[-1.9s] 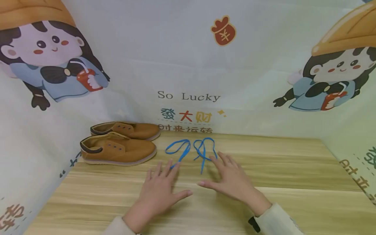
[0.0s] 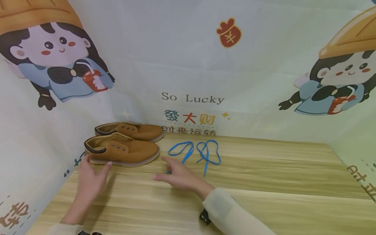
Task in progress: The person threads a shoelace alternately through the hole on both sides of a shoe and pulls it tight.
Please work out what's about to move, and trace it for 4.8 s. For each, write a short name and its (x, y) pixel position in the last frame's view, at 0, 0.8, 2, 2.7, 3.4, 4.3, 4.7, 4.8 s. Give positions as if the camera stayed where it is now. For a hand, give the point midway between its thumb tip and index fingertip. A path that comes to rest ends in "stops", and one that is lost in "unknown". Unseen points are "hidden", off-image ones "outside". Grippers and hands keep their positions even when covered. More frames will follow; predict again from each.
brown leather shoe: (122, 151) (122, 151) (121, 151) (129, 152) (157, 157) (188, 186) (193, 191) (194, 192)
left hand: (102, 155) (87, 148) (85, 146) (90, 145) (123, 150) (160, 181) (163, 185) (165, 186)
right hand: (156, 162) (151, 155) (147, 148) (158, 147) (179, 157) (209, 180) (213, 186) (215, 187)

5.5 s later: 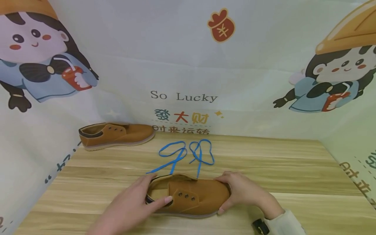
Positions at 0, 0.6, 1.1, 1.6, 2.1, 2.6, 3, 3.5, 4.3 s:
blue shoelace: (201, 154) (201, 154) (201, 154) (200, 151) (202, 153) (203, 154) (203, 159) (205, 173) (208, 173)
left hand: (163, 180) (183, 189) (183, 191) stops
right hand: (209, 190) (207, 187) (199, 167) (195, 166) (198, 168) (199, 166) (200, 168) (197, 195) (190, 205)

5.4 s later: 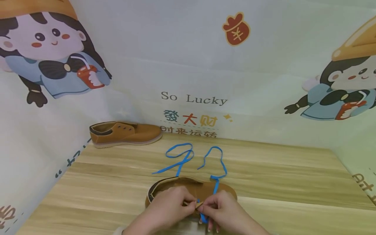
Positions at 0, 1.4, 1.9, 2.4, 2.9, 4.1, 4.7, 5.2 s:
blue shoelace: (217, 178) (217, 179) (213, 181) (208, 191) (206, 190) (204, 192) stops
left hand: (193, 200) (198, 180) (192, 155) (187, 125) (186, 103) (204, 175) (199, 183) (195, 181)
right hand: (193, 207) (217, 184) (217, 187) (217, 187) (217, 186) (198, 177) (195, 174) (195, 174)

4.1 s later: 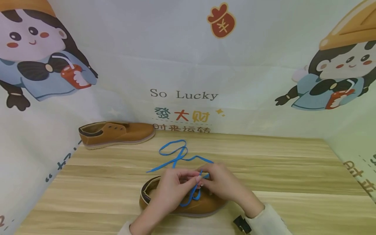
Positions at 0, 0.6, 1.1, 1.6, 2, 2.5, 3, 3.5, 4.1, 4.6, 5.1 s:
blue shoelace: (197, 188) (197, 188) (196, 189) (196, 188) (196, 187) (194, 185) (193, 185) (193, 180) (195, 169) (195, 163) (194, 163)
left hand: (197, 172) (192, 179) (189, 178) (189, 175) (189, 176) (176, 162) (179, 169) stops
right hand: (191, 173) (189, 171) (189, 171) (189, 169) (187, 170) (191, 157) (187, 166) (190, 155) (197, 119) (203, 100) (203, 99)

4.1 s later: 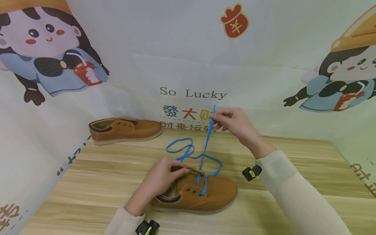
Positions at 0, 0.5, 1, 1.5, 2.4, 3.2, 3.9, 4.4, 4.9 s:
blue shoelace: (203, 166) (203, 161) (202, 161) (202, 170) (201, 178) (198, 175) stops
left hand: (185, 166) (185, 166) (185, 165) (179, 170) (187, 180) (188, 183) (187, 184) (188, 181) (185, 175)
right hand: (206, 118) (212, 99) (213, 98) (204, 146) (195, 178) (191, 186) (189, 192) (188, 190) (198, 182)

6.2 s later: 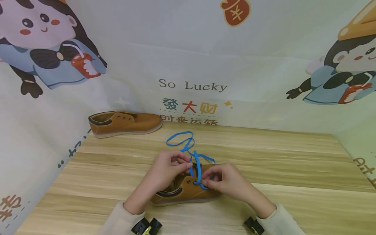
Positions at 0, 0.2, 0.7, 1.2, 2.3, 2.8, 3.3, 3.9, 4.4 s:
blue shoelace: (199, 172) (198, 171) (194, 171) (190, 174) (197, 175) (198, 175) (199, 176) (202, 177) (207, 178)
left hand: (187, 160) (183, 154) (159, 133) (141, 124) (171, 151) (175, 154) (178, 152) (187, 163) (186, 162)
right hand: (198, 178) (197, 178) (198, 179) (197, 181) (207, 158) (203, 157) (207, 148) (222, 133) (245, 124)

